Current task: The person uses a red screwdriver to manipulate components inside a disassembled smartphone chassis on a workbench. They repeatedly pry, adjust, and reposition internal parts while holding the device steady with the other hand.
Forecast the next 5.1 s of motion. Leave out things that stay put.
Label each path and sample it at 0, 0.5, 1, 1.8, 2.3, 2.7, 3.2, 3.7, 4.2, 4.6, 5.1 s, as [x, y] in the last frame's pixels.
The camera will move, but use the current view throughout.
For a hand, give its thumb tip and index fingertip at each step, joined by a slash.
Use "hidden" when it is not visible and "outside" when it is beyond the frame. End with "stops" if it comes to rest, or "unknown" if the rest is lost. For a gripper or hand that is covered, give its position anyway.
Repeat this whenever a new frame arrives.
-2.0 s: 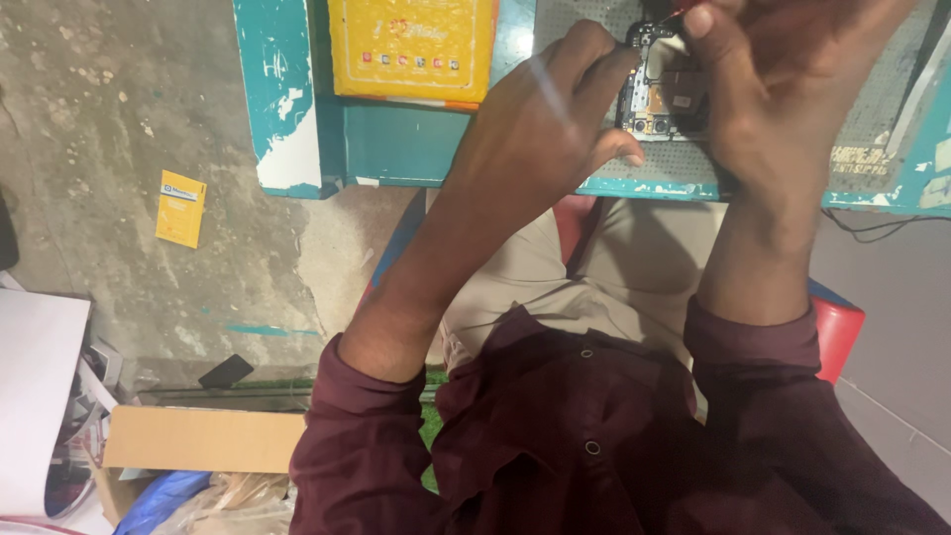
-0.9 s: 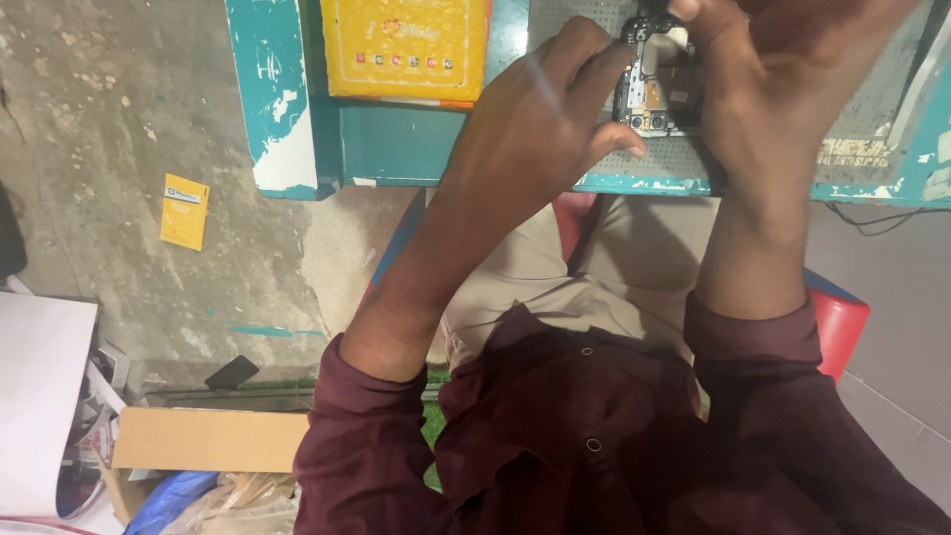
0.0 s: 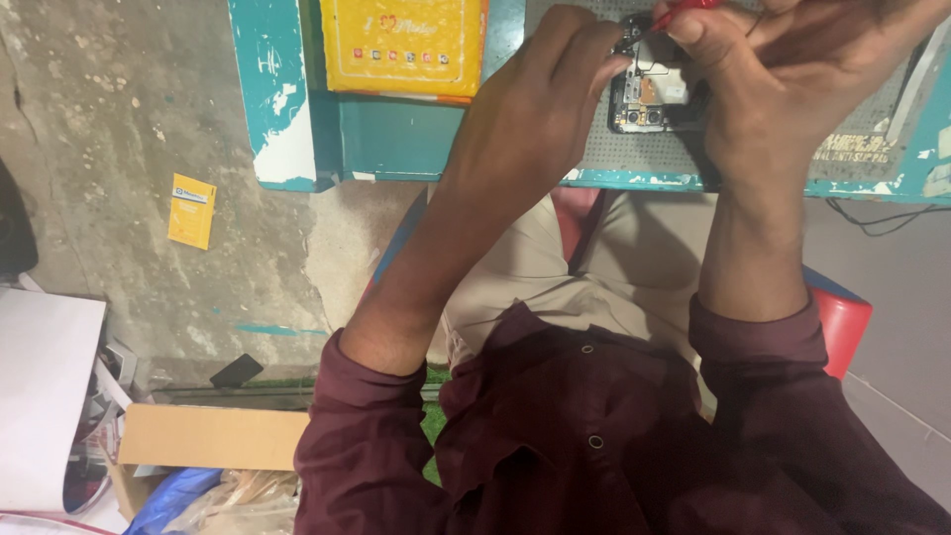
opened smartphone chassis: [669, 82] [706, 70] [706, 70] [702, 52] [697, 51] [693, 51] [688, 53] [686, 57] stops
left hand: [624, 70]/[611, 37] [572, 74]/[596, 22] [567, 71]/[594, 9] [589, 83]/[621, 6] [600, 75]/outside [605, 78]/[637, 5] [625, 59]/[624, 13] [643, 29]/[621, 29] [633, 25]/[616, 33] [632, 32]/[613, 43] [618, 52]/[617, 38]
right hand: [690, 14]/outside outside [746, 45]/outside [652, 131]/[669, 78] [647, 129]/[669, 78] [644, 131]/[666, 76] [651, 139]/[666, 77] [639, 151]/[666, 88] [637, 153]/[662, 90] [639, 150]/[662, 90] [643, 145]/[665, 88]

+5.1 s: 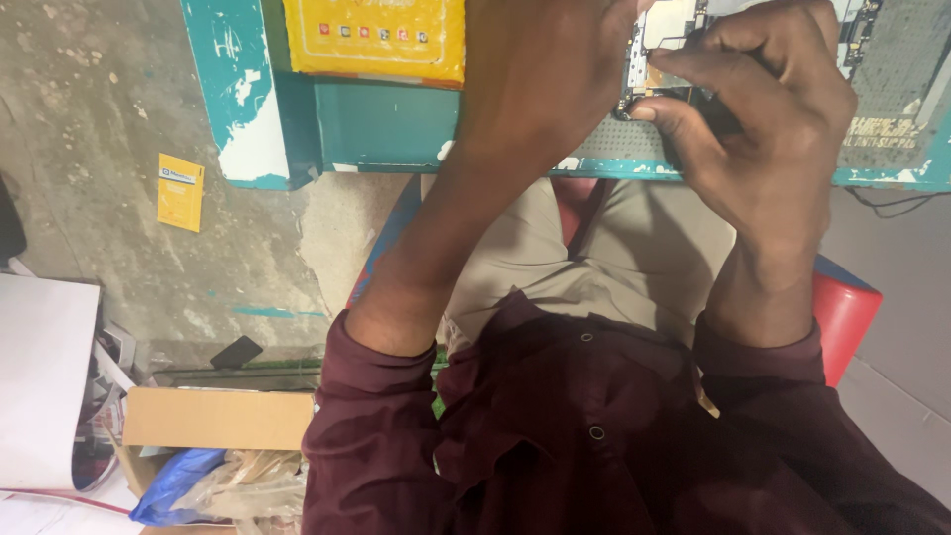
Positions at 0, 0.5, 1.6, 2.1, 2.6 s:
opened smartphone chassis: [692, 39] [691, 40] [684, 39] [683, 39] [725, 53]
left hand: [620, 27]/[620, 12] [624, 37]/[628, 17] [627, 43]/[608, 41] [629, 62]/[630, 47] [591, 24]/[607, 0]
right hand: [647, 133]/[671, 70] [639, 128]/[670, 72] [639, 136]/[665, 70] [640, 140]/[670, 66] [739, 22]/outside

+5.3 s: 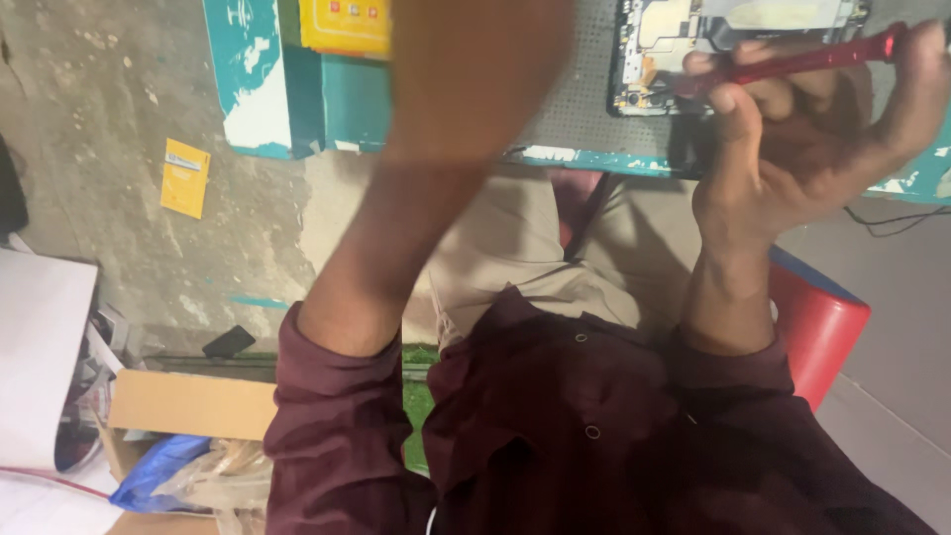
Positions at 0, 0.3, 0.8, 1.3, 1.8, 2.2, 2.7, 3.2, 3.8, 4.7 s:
red screwdriver: [795, 62] [799, 50] [752, 83] [761, 82] [802, 81] [749, 117] [790, 85] [788, 104] [803, 71] [829, 17]
opened smartphone chassis: [728, 42] [696, 33] [712, 46] [714, 43] [755, 26] [786, 42] stops
left hand: [545, 41]/outside [593, 105]/outside [625, 138]/outside [624, 137]/outside [630, 115]/[629, 88] [613, 143]/[609, 130] [584, 89]/[594, 50] [561, 89]/[570, 51] [542, 36]/outside outside
right hand: [749, 87]/outside [723, 83]/[914, 76] [691, 83]/[855, 75] [698, 83]/[873, 73] [728, 94]/[919, 85] [696, 139]/[836, 99] [732, 110]/[908, 60] [730, 127]/[892, 89] [745, 92]/[921, 51] [756, 51]/outside

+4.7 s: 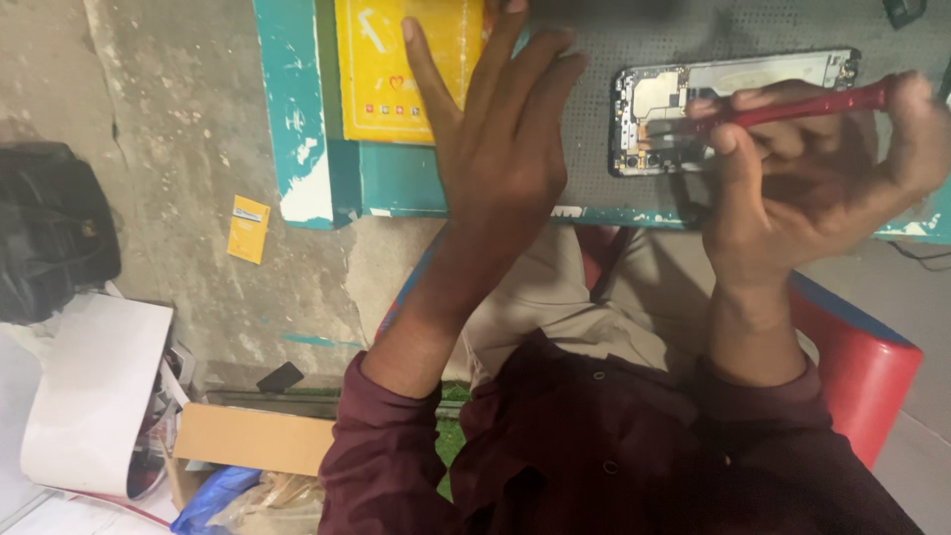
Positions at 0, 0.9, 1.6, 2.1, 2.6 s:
red screwdriver: [795, 108] [766, 112] [751, 120] [771, 127] [732, 152]
opened smartphone chassis: [733, 97] [701, 101] [697, 104] [703, 105] [705, 112]
left hand: [549, 92]/[577, 63] [633, 168]/[639, 45] [612, 140]/[636, 51] [629, 154]/[647, 53] [622, 159]/[645, 69]
right hand: [738, 131]/[900, 99] [712, 123]/[851, 111] [703, 119]/[828, 119] [722, 142]/[851, 137] [704, 150]/[809, 152]

